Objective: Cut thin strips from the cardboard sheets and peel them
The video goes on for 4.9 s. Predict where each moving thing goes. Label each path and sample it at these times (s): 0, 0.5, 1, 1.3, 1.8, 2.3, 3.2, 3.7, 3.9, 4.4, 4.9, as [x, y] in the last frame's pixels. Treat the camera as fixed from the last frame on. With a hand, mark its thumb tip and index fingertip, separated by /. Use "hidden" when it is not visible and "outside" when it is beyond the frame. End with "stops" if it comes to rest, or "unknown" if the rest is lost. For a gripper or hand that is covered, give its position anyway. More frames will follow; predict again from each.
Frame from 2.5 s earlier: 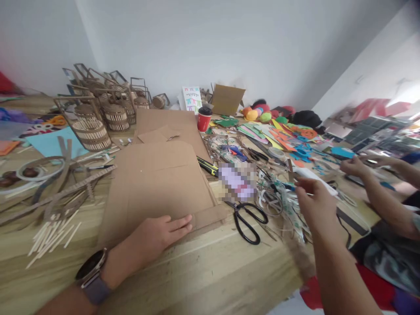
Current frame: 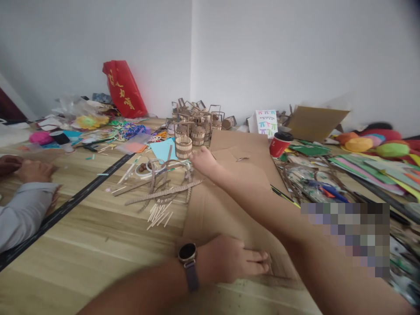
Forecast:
black and clear pen: hidden [279, 185] [317, 293] [314, 292] [325, 288] [327, 289] [325, 289] [325, 289] [408, 313] [336, 285] [329, 293]
wide straight cardboard strip: [256, 265] [256, 265] [250, 261] [241, 259] [242, 259] [244, 258] [245, 259] stops
left hand: [250, 271]/[267, 269] [240, 260]/[263, 269] [241, 265]/[260, 273] [226, 270]/[247, 267] [225, 270]/[248, 268] [225, 267]/[247, 269] [237, 267]/[256, 270] [252, 265]/[280, 268] [250, 267]/[281, 267] [251, 264]/[286, 268] [253, 267]/[278, 275]
right hand: [191, 167]/[191, 159] [258, 180]/[255, 178] [284, 273]/[277, 262] [287, 273]/[278, 263] [312, 277]/[305, 276] [315, 278]/[311, 281] [318, 281]/[310, 281] [313, 277]/[305, 276] [332, 266]/[311, 251] [290, 277]/[289, 280] [283, 279]/[281, 284]

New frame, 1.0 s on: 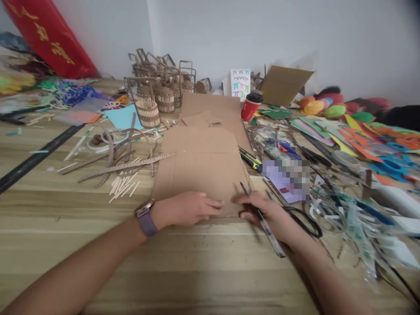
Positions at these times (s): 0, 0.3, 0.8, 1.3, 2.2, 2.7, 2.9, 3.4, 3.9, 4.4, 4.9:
black and clear pen: [262, 220] [261, 221] [269, 217] [270, 217] [269, 217] [269, 217] [317, 219] [276, 212] [270, 219] [287, 217] [321, 217]
left hand: [208, 214]/[223, 217] [195, 220]/[213, 215] [194, 220]/[213, 215] [194, 218]/[213, 216] [204, 216]/[220, 216] [217, 212]/[239, 210] [215, 214]/[241, 209] [217, 212]/[244, 209] [217, 213]/[237, 215] [215, 211]/[250, 210] [213, 209]/[252, 209]
right hand: [241, 213]/[238, 206] [244, 212]/[238, 207] [262, 211]/[257, 211] [264, 211]/[260, 214] [265, 213]/[260, 214] [262, 211]/[257, 211] [276, 200]/[263, 193] [245, 214]/[244, 217] [239, 217]/[237, 221] [253, 216]/[251, 219] [281, 213]/[279, 218]

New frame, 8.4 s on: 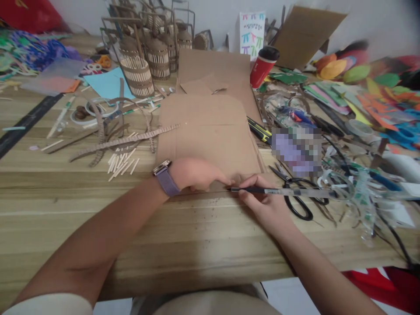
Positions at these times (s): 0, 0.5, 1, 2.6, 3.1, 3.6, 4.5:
black and clear pen: [276, 191] [269, 198] [264, 203] [325, 198] [278, 213] [295, 212] [229, 204]
right hand: [238, 189]/[242, 190] [231, 194]/[233, 196] [226, 196]/[227, 198] [269, 191]/[273, 195] [245, 188]/[236, 179] [240, 186]/[231, 182] [193, 199]/[195, 201]

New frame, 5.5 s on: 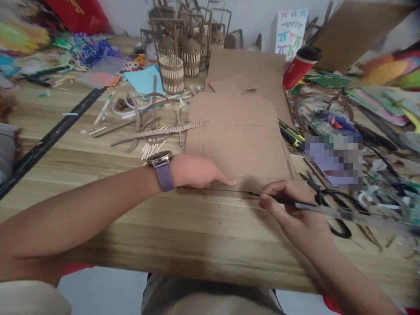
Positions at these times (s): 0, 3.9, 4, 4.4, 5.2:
black and clear pen: [315, 208] [209, 201] [209, 200] [208, 201] [281, 197]
right hand: [263, 195]/[263, 199] [190, 194]/[187, 193] [189, 194]/[187, 194] [188, 194]/[184, 195] [240, 192]/[241, 198]

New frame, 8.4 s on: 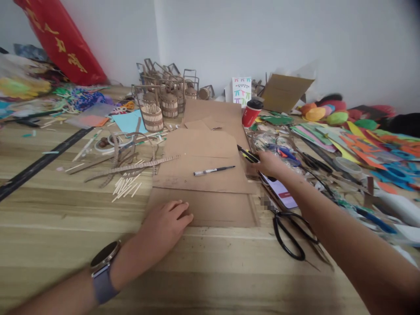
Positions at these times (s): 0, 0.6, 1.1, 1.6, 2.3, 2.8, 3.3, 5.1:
yellow and black utility knife: [250, 156] [248, 207] [233, 219] [216, 241] [237, 223] [234, 228] [216, 221] hidden
left hand: [178, 222]/[190, 219] [181, 220]/[189, 222] [184, 219]/[190, 220] [200, 219]/[198, 216] [181, 202]/[176, 213] [183, 209]/[182, 215] [189, 195]/[191, 189] [199, 198]/[201, 180]
right hand: [247, 162]/[251, 160] [240, 189]/[237, 201] [226, 210]/[226, 217] [212, 240]/[215, 251] [230, 214]/[231, 225] [228, 221]/[225, 225] [217, 224]/[219, 225] unknown

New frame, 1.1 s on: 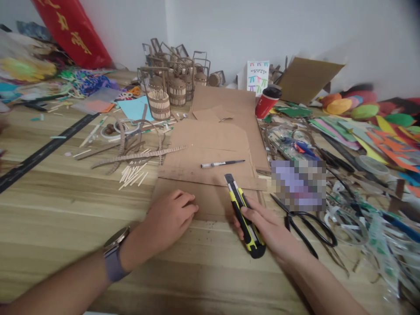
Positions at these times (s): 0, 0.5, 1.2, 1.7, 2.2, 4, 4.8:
yellow and black utility knife: [245, 217] [225, 239] [248, 220] [245, 226] [224, 216] hidden [210, 210]
left hand: [191, 211]/[197, 213] [209, 214]/[206, 210] [188, 195]/[184, 205] [190, 202]/[188, 208] [197, 188]/[198, 182] [206, 191]/[209, 173] unknown
right hand: [237, 206]/[235, 213] [221, 236]/[223, 246] [241, 211]/[241, 222] [238, 218]/[234, 221] [225, 219]/[227, 220] unknown

